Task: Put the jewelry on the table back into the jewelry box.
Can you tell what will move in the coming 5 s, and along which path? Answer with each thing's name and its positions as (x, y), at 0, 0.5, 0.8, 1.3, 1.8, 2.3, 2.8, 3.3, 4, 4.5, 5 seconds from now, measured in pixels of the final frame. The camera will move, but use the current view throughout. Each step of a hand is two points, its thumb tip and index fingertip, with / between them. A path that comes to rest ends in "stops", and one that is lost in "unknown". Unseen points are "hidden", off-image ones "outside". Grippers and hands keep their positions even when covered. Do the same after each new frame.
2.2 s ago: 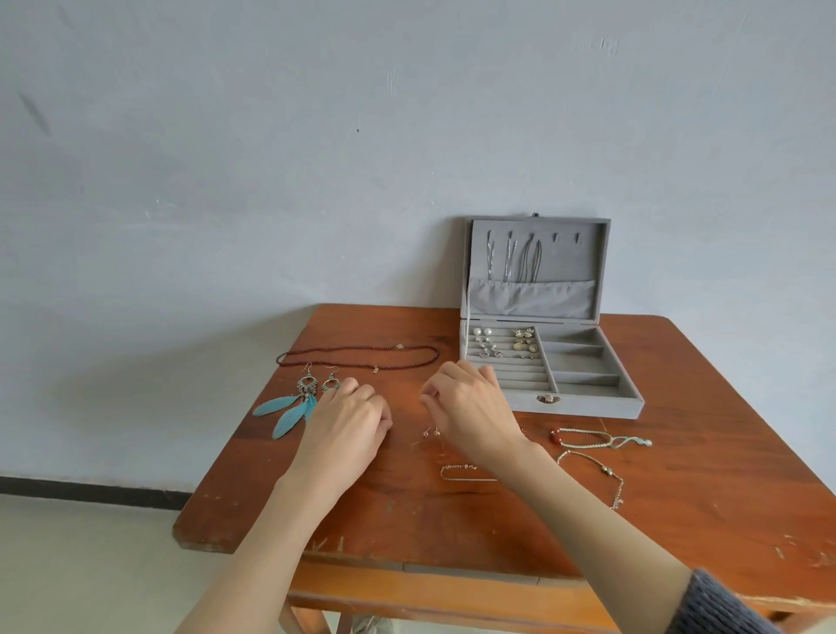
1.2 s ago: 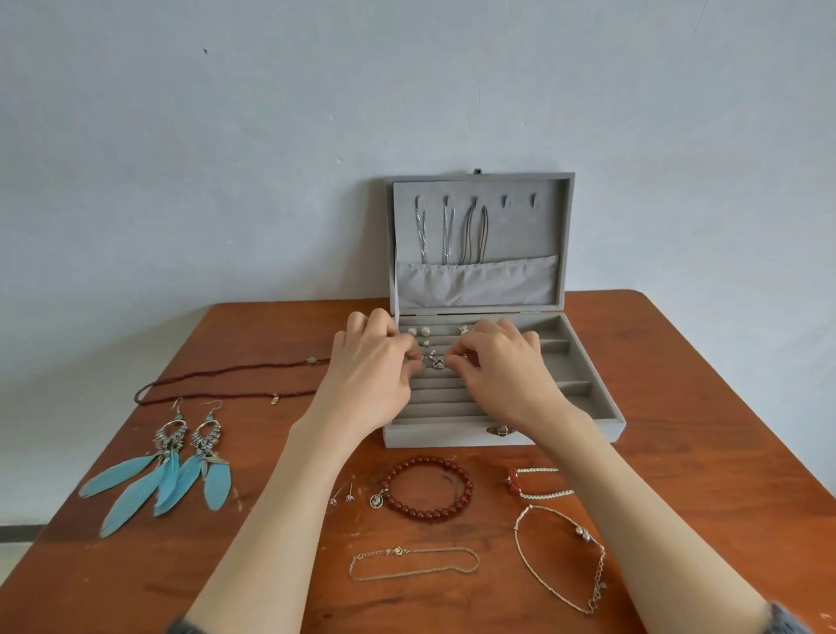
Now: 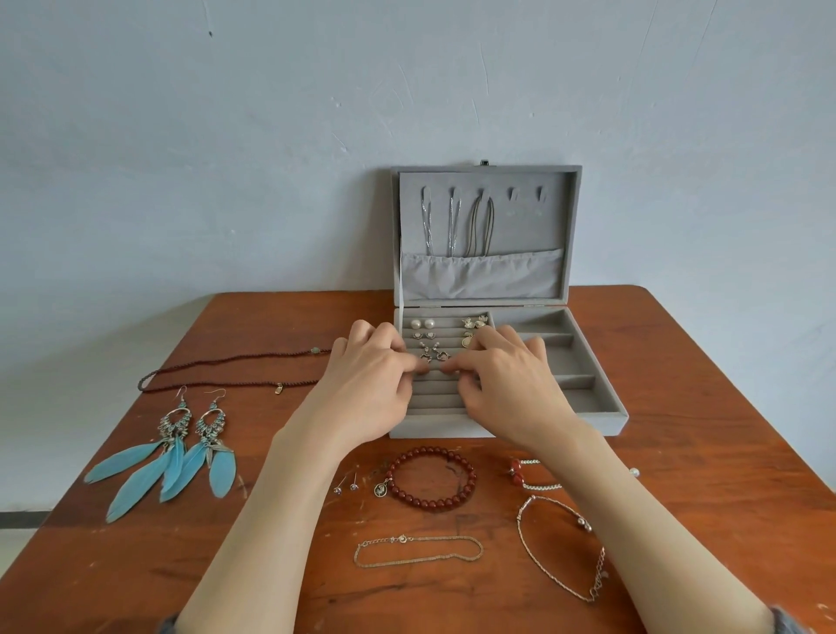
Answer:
small silver ball earring: (338, 488) (338, 488) (338, 488) (338, 488) (336, 488) (338, 491) (358, 471) (447, 376) (472, 363) stops
small silver ball earring: (354, 484) (354, 484) (354, 484) (354, 484) (347, 489) (349, 492) (391, 455) (484, 358) (483, 361) stops
left hand: (414, 360)/(437, 345) (390, 388)/(389, 361) (343, 452)/(347, 416) (347, 470)/(352, 446) (341, 466)/(344, 444) (346, 475)/(352, 456) (363, 458)/(362, 445) (451, 372)/(438, 373) (478, 352)/(468, 353) (482, 353)/(474, 348) (460, 359)/(489, 348)
right hand: (462, 363)/(437, 360) (444, 396)/(445, 395) (394, 454)/(391, 461) (355, 492)/(351, 493) (352, 511)/(356, 519) (347, 486)/(353, 485) (387, 443)/(388, 445) (482, 352)/(480, 363) (477, 351)/(484, 364) (478, 352)/(482, 362) (505, 362)/(476, 352)

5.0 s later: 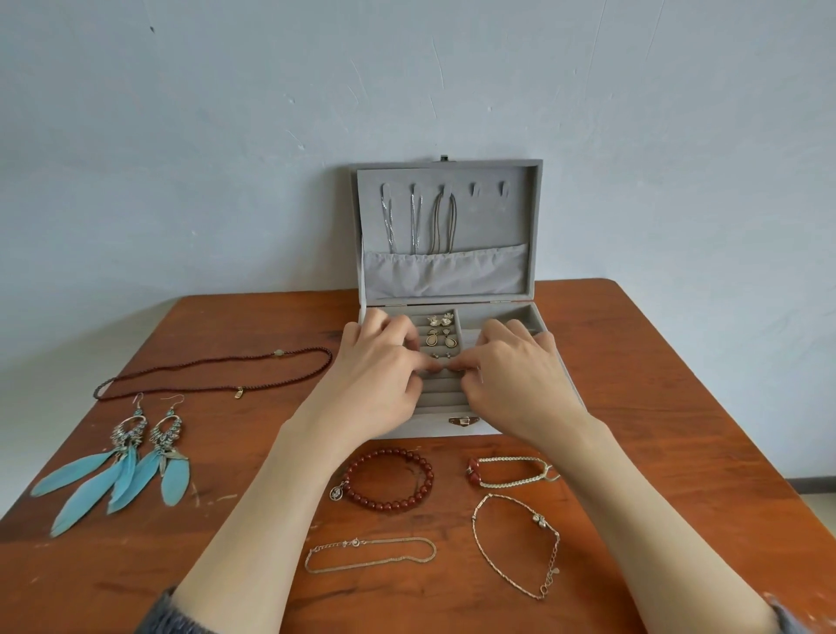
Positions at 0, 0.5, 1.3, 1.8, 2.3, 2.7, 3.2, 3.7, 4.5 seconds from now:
red bead bracelet: (387, 480) (387, 480) (387, 480) (368, 455) (424, 404) (497, 325) (493, 318) (494, 321) (506, 329)
left hand: (421, 358)/(452, 346) (406, 387)/(408, 363) (315, 501)/(330, 462) (358, 472)/(359, 433) (390, 391)/(399, 379) (472, 315)/(466, 306) (463, 311)/(466, 308) (472, 300)/(454, 291) (457, 462)/(500, 450)
right hand: (466, 359)/(439, 350) (472, 384)/(468, 392) (373, 495)/(376, 482) (371, 444)/(371, 440) (446, 397)/(447, 394) (527, 321)/(529, 317) (526, 301)/(515, 304) (528, 300)/(527, 302) (534, 433)/(507, 423)

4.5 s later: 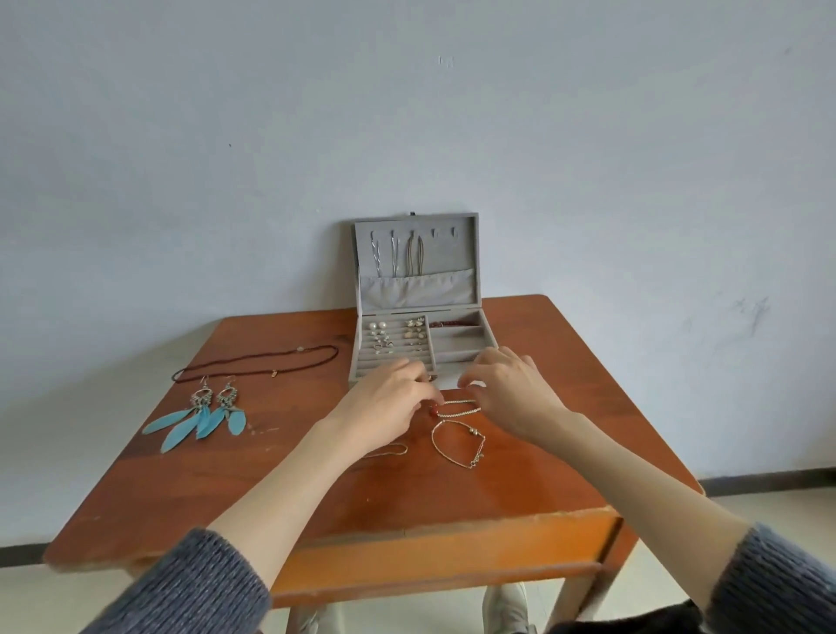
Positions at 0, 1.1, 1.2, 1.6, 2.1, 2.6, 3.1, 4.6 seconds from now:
pale braided bracelet with red charm: (456, 408) (466, 321) (461, 321) (459, 332) (463, 338) stops
silver charm bracelet: (457, 443) (457, 443) (457, 443) (457, 443) (457, 443) (457, 443) (459, 447) (465, 357)
left hand: (420, 396)/(448, 390) (447, 316)/(446, 315) (443, 315)/(441, 314) (445, 328)/(443, 329) (453, 334)/(448, 321) (443, 387)/(443, 384) (452, 421)/(446, 425) (446, 351)/(445, 351)
right hand: (468, 376)/(455, 376) (480, 319)/(477, 323) (481, 322)/(476, 326) (480, 324)/(469, 330) (481, 326)/(475, 331) (476, 378)/(472, 381) (470, 434)/(473, 436) (482, 357)/(486, 359)

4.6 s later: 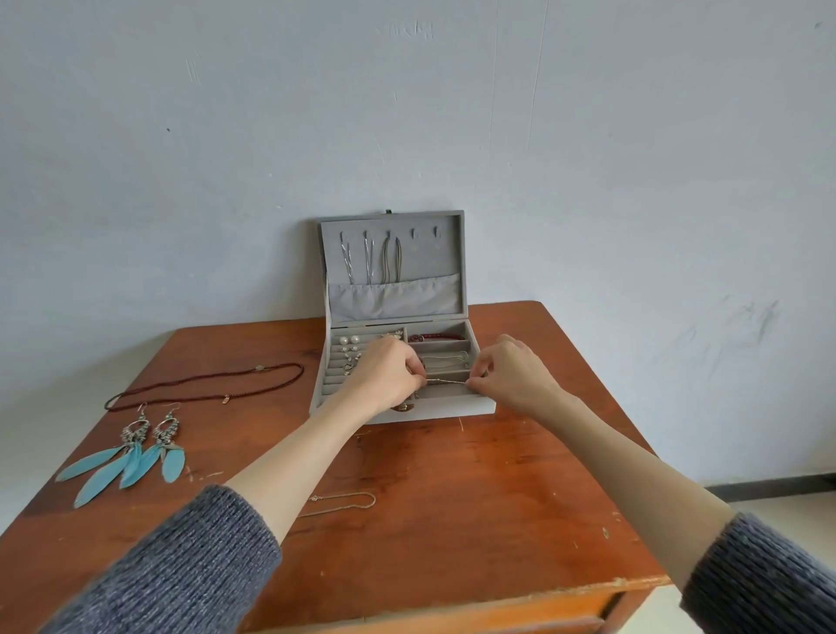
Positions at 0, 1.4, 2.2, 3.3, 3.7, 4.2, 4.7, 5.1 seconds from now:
thin chain bracelet: (336, 503) (341, 501) (374, 453) (447, 380) (448, 380) (443, 378) (448, 387) (448, 387)
dark red bead necklace: (206, 386) (206, 386) (206, 386) (206, 386) (206, 386) (206, 386) (206, 386) (249, 379)
left hand: (426, 373)/(425, 371) (329, 484)/(326, 495) (383, 423)/(386, 430) (424, 377)/(424, 382) (423, 375)/(423, 382) (423, 366)/(426, 366) (246, 382)/(260, 372) (236, 372)/(243, 379)
right hand: (468, 379)/(472, 380) (360, 484)/(360, 470) (365, 479)/(365, 488) (473, 372)/(477, 379) (472, 373)/(477, 378) (459, 362)/(474, 371) (311, 369)/(313, 373) (261, 378)/(268, 358)

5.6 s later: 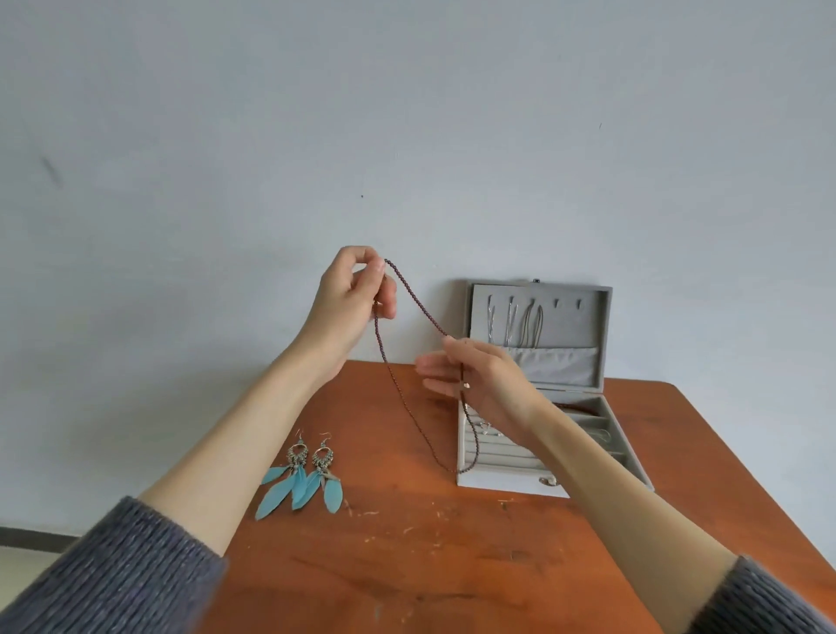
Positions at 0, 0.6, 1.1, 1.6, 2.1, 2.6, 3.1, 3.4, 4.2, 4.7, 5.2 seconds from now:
dark red bead necklace: (421, 363) (602, 443) (716, 458) (704, 468) (684, 463) (695, 468) (685, 432) stops
left hand: (377, 259)/(384, 266) (562, 320)/(568, 310) (672, 361)/(663, 355) (668, 387)/(666, 386) (670, 384)/(663, 384) (677, 386)/(657, 377) (647, 403)/(641, 400) (460, 435)/(465, 435) (302, 427)/(310, 421) (308, 427)/(314, 425) (309, 421)/(312, 427)
right hand: (439, 341)/(439, 363) (618, 420)/(590, 438) (782, 496)/(756, 502) (762, 499)/(745, 504) (737, 487)/(737, 507) (760, 492)/(770, 525) (720, 459)/(699, 483) (523, 459)/(511, 474) (323, 429)/(325, 424) (310, 428)/(312, 425) (331, 432)/(333, 438)

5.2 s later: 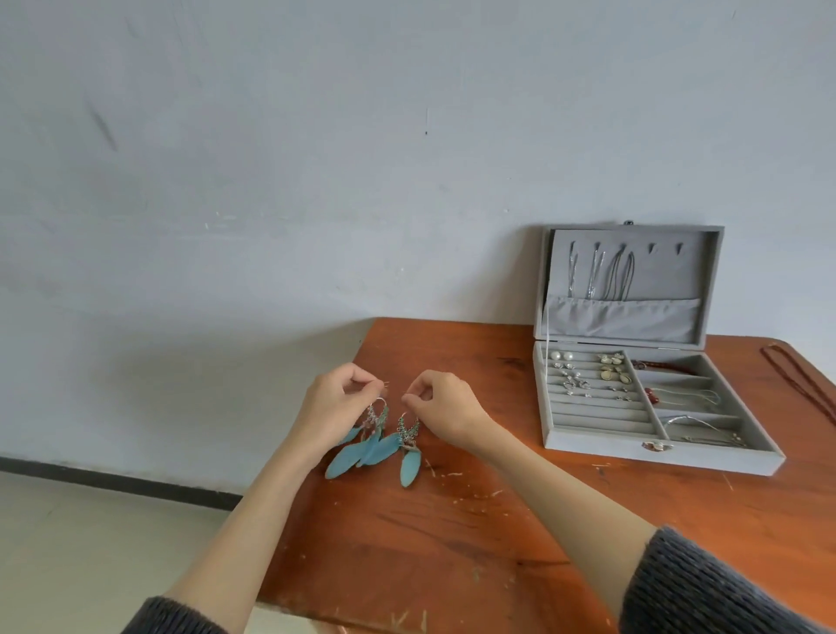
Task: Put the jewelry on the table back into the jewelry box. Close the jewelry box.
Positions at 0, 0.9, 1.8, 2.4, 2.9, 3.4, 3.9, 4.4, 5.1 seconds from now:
turquoise feather earring: (358, 438) outside outside outside stops
turquoise feather earring: (400, 446) outside outside outside stops
gray jewelry box lid: (628, 285) (628, 285) (628, 285) (628, 285) (628, 285) (620, 285) (651, 292) (661, 368) (650, 387)
left hand: (382, 381)/(386, 386) outside outside outside (605, 301)/(599, 269) (580, 268)/(551, 225) (591, 300)/(561, 243) (582, 384)/(562, 349) (659, 475)/(671, 428)
right hand: (404, 392)/(405, 398) outside outside outside (754, 329)/(751, 308) (699, 251)/(707, 254) (775, 248)/(746, 286) (800, 386)/(770, 387) (733, 447)/(716, 398)

